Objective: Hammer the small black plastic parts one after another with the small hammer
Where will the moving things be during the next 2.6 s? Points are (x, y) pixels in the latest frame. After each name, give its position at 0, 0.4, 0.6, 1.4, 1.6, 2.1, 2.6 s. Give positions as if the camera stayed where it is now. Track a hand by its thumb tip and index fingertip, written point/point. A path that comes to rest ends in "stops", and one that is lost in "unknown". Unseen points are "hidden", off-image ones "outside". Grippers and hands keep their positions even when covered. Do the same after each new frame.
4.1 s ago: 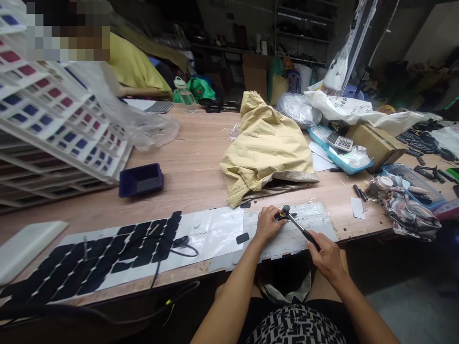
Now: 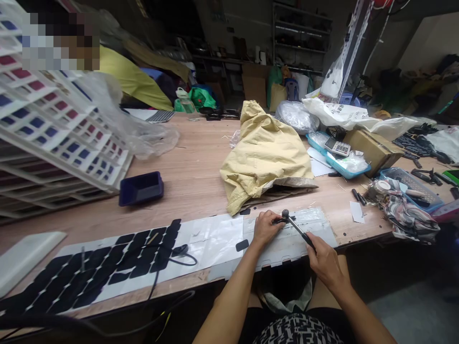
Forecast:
small hammer with black handle: (299, 230) (310, 217) (325, 208) stops
left hand: (283, 223)/(283, 219) (283, 223)/(282, 219) (283, 222)/(282, 219) (293, 257)/(293, 250) (280, 201)/(277, 200) (281, 194)/(277, 197) (283, 226)/(281, 221)
right hand: (311, 245)/(305, 232) (315, 232)/(313, 224) (324, 216)/(321, 215) (322, 216)/(321, 221) stops

